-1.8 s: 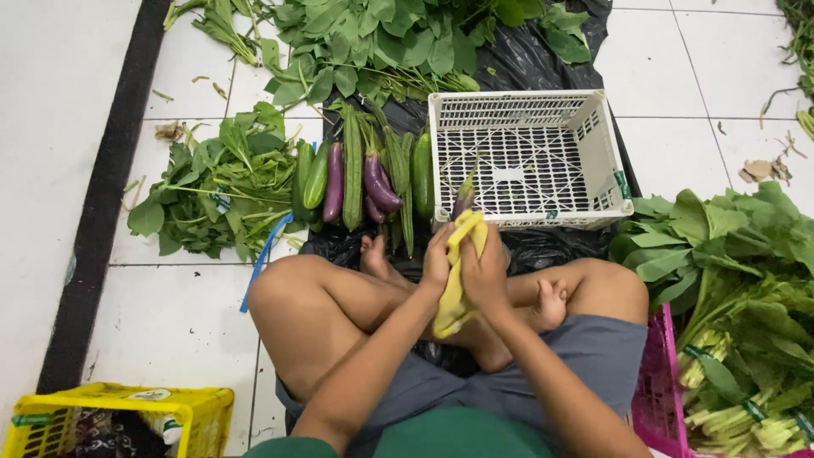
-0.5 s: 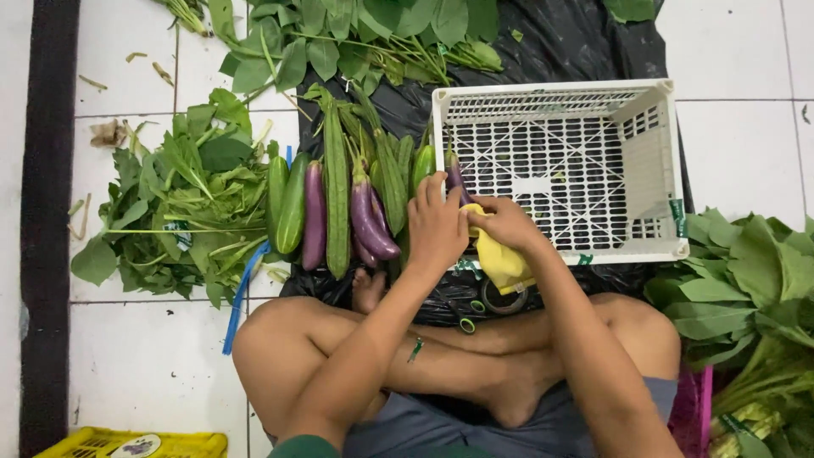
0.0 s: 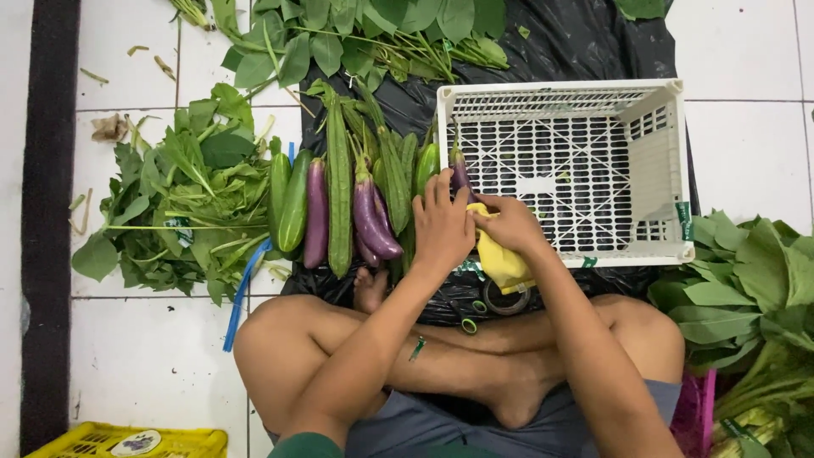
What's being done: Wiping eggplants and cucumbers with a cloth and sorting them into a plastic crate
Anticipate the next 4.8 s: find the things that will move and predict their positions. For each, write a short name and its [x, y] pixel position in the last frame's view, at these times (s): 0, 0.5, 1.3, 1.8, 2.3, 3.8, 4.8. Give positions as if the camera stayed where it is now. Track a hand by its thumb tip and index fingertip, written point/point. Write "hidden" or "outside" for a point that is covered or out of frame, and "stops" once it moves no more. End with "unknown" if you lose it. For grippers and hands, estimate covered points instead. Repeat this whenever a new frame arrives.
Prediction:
yellow cloth: [500, 258] [498, 259] [494, 265] [495, 252] [465, 308] [460, 330] [487, 308]
purple eggplant: [460, 181] [465, 182] [452, 178] [453, 201] [470, 222] stops
purple eggplant: [370, 219] [370, 219] [370, 219] [370, 219] [356, 213] [455, 295] [480, 296]
left hand: [467, 211]/[464, 192] [467, 213]/[465, 194] [462, 213]/[467, 194] [457, 210]/[453, 195] [379, 229]/[339, 210] [438, 277]/[459, 277] [464, 293]/[467, 303]
right hand: [472, 219]/[478, 201] [472, 218]/[483, 200] [465, 207]/[466, 193] [489, 205]/[487, 202] [505, 319]/[488, 264] [472, 343]/[471, 319] [481, 305]/[519, 276]

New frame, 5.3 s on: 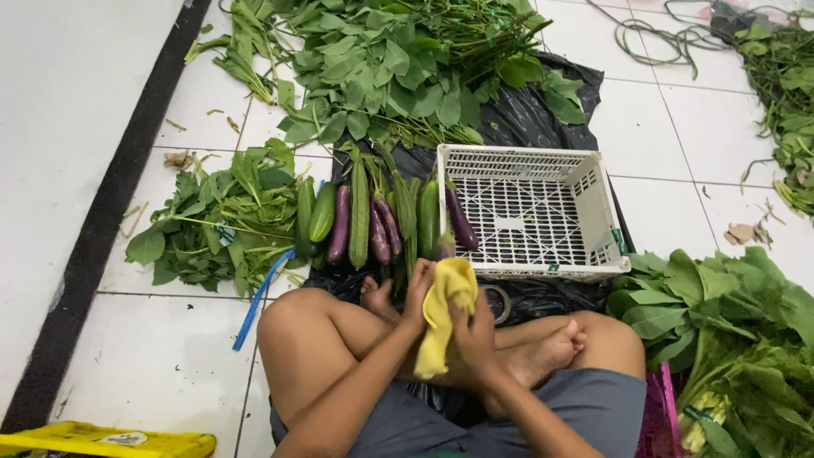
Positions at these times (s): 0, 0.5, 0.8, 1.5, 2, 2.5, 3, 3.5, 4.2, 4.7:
yellow cloth: [444, 312] [430, 319] [456, 298] [459, 366] [507, 290] [484, 269] [480, 273] [479, 276] stops
purple eggplant: [460, 220] [460, 220] [460, 220] [460, 220] [449, 212] [439, 210] stops
purple eggplant: [443, 270] [437, 261] [444, 299] [437, 282] [501, 227] [469, 219] stops
left hand: [429, 268]/[434, 273] [425, 268]/[429, 272] [439, 276]/[443, 279] [438, 269]/[440, 257] [470, 253]/[474, 246] [447, 247]/[446, 243] [451, 256]/[449, 240] [449, 264]/[448, 241] stops
right hand: [453, 303]/[455, 297] [444, 317]/[448, 301] [456, 283]/[465, 284] [459, 312]/[446, 303] [501, 248]/[512, 243] [476, 226]/[479, 247] [465, 228]/[473, 245] [466, 230]/[482, 242] stops

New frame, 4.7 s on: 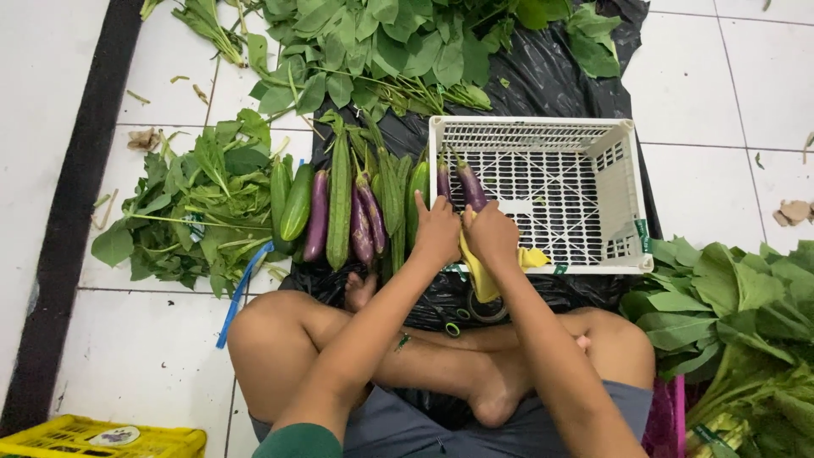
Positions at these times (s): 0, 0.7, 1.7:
yellow cloth: [481, 267] [482, 264] [393, 272]
purple eggplant: [443, 182] [442, 183] [416, 233]
purple eggplant: [471, 188] [458, 186] [429, 219]
left hand: [450, 247]/[449, 221] [447, 241]/[449, 219] [374, 250]/[381, 252]
right hand: [469, 210]/[488, 218] [457, 208]/[465, 209] [401, 296]/[401, 264]

